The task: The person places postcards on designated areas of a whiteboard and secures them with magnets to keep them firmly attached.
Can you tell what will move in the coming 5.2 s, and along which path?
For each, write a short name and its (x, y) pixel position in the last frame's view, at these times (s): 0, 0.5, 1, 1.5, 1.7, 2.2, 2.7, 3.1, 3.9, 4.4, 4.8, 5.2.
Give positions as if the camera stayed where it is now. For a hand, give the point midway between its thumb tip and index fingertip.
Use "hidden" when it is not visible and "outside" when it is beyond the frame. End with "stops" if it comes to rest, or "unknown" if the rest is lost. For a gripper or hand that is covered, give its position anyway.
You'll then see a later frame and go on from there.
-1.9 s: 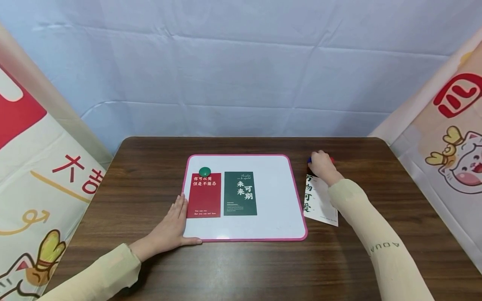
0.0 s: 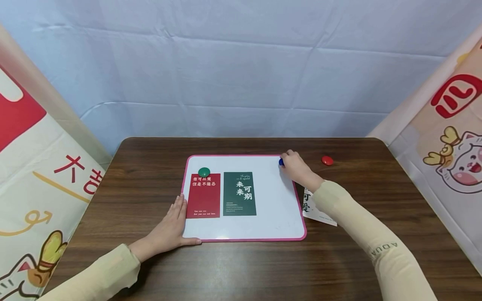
blue round magnet: (282, 162) (274, 162) (268, 163) (262, 163) (259, 163) (252, 164) (245, 166) (241, 167) (236, 169) stops
right hand: (287, 162) (280, 162) (273, 162) (267, 164) (264, 164) (257, 164) (250, 166) (246, 167) (241, 169) (240, 169) (239, 170) (243, 166)

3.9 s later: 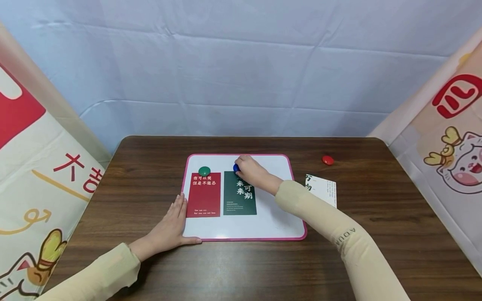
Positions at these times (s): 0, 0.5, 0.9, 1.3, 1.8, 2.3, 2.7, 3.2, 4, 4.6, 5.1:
right hand: (241, 168) (240, 169) (240, 169) (244, 166) (250, 165) (256, 166) (260, 169) (268, 169) (280, 170) (289, 170) (296, 172)

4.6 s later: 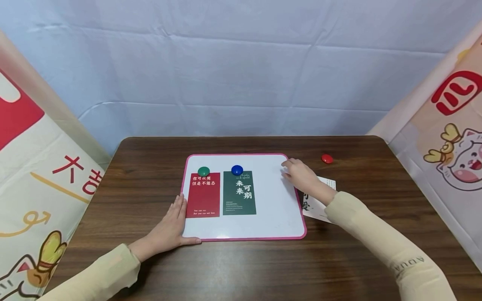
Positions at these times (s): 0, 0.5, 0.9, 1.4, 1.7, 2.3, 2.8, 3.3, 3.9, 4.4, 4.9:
right hand: (289, 170) (295, 171) (304, 172) (310, 174) (314, 174) (324, 177) (330, 188) (333, 190) (329, 198) (331, 198) (329, 194)

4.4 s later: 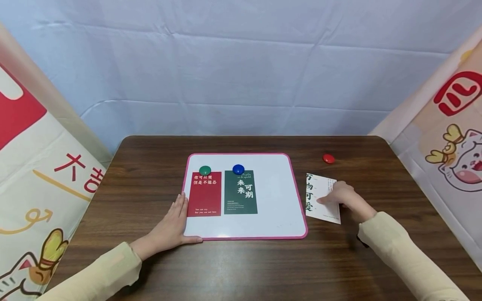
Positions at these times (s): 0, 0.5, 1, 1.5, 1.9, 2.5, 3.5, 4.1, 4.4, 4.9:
white postcard with calligraphy: (322, 198) (322, 197) (323, 197) (322, 197) (323, 196) (324, 197) (324, 187) (321, 183) (317, 182) (309, 182)
right hand: (333, 198) (331, 194) (330, 192) (330, 193) (333, 193) (339, 195) (339, 180) (337, 176) (333, 175) (324, 174)

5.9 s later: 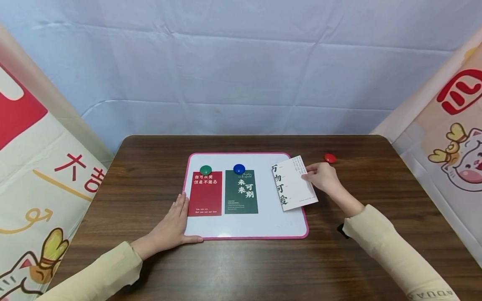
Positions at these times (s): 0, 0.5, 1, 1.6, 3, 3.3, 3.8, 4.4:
white postcard with calligraphy: (294, 183) (288, 184) (284, 185) (278, 187) (277, 191) stops
right hand: (310, 174) (305, 175) (300, 177) (296, 180) (295, 186) (295, 187) (301, 177) (309, 168)

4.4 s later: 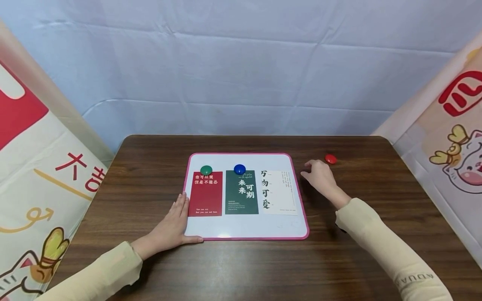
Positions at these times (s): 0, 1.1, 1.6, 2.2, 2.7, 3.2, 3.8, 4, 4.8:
red round magnet: (331, 159) hidden hidden (326, 156) (327, 156) (326, 157) (324, 158) (323, 158) (314, 160)
right hand: (310, 169) (323, 160) (328, 158) (330, 156) (332, 156) (332, 158) (329, 158) (328, 159) (320, 160)

